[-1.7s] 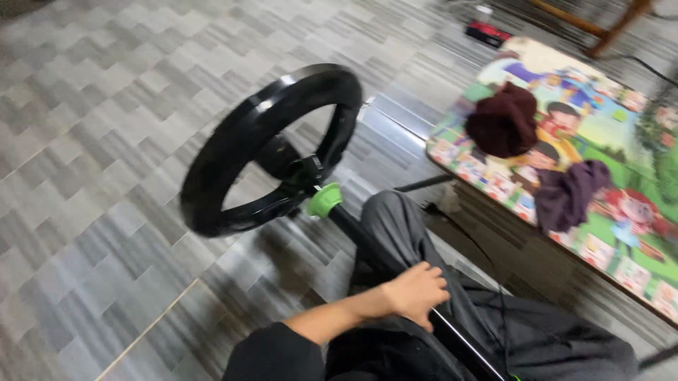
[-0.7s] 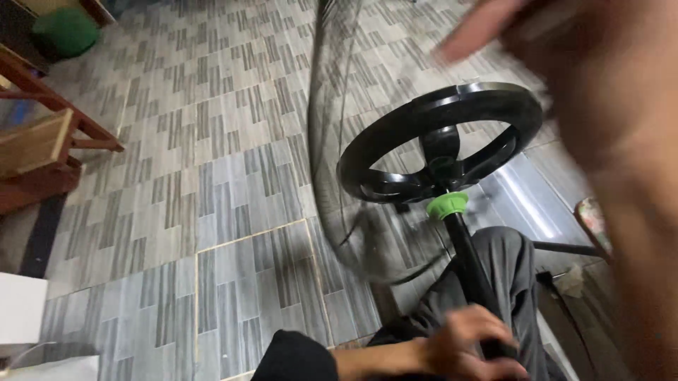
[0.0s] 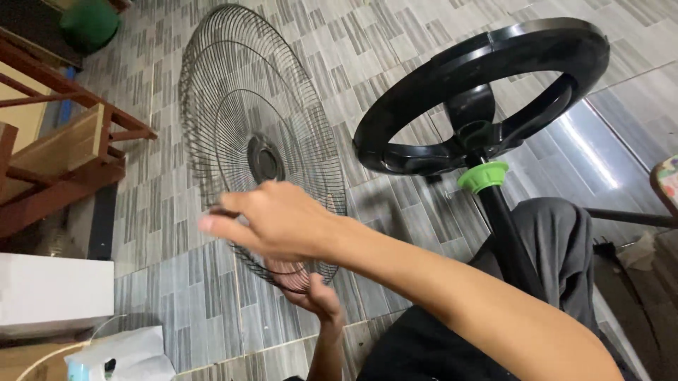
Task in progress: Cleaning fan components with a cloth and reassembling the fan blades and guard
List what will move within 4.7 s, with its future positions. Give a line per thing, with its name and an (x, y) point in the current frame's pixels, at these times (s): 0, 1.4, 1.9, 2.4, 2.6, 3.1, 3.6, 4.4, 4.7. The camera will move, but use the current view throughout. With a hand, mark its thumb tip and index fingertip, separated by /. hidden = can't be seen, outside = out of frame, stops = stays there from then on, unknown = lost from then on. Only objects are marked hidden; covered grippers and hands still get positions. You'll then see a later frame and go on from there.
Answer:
right hand: (210, 225)/(234, 226) outside outside outside outside outside outside outside outside

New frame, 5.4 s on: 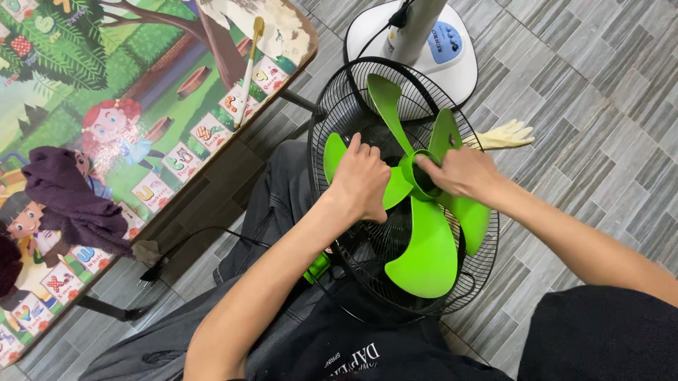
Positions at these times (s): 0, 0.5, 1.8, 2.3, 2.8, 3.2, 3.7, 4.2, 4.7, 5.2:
right hand: (417, 160)/(454, 178) (419, 171)/(441, 164) (416, 164)/(438, 160) (419, 176)/(432, 153) (416, 173)/(439, 165) (413, 170)/(438, 170) (417, 154)/(452, 183) (419, 175)/(433, 157) (414, 166)/(437, 164) (414, 159)/(446, 169)

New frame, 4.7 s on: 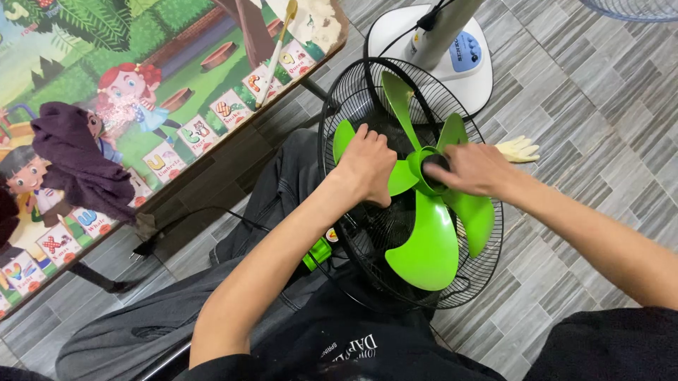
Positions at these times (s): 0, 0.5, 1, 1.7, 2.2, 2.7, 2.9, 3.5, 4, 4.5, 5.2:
right hand: (428, 163)/(450, 165) (430, 155)/(458, 170) (428, 163)/(449, 164) (424, 157)/(462, 170) (422, 171)/(445, 158) (426, 155)/(459, 165) (429, 159)/(452, 167) (420, 172)/(436, 149) (423, 149)/(462, 171) (430, 177)/(438, 149) (441, 180)/(442, 151)

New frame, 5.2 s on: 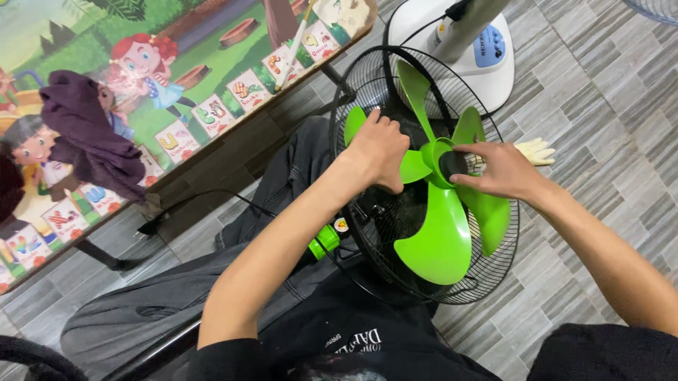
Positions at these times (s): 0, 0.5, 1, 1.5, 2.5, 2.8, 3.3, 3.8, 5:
round black blade cap: (453, 164) (373, 107) (250, 84) (240, 90) stops
green fan blade assembly: (443, 163) (443, 163) (443, 163) (454, 175) (453, 174) (460, 174) (458, 172) (455, 172) (451, 166)
left hand: (389, 181)/(393, 152) (415, 182)/(421, 161) (414, 186)/(422, 154) (391, 188)/(403, 156) (391, 188)/(404, 151) (392, 191)/(408, 153) (409, 204)/(410, 149) (356, 191)/(339, 120) (349, 182)/(331, 118)
right hand: (456, 178)/(460, 148) (380, 132)/(377, 82) (246, 98)/(256, 70) (463, 148)/(471, 148) (489, 189)/(484, 187) (482, 183)/(488, 163) (446, 193)/(460, 148) (453, 193)/(463, 141) (451, 181)/(455, 131)

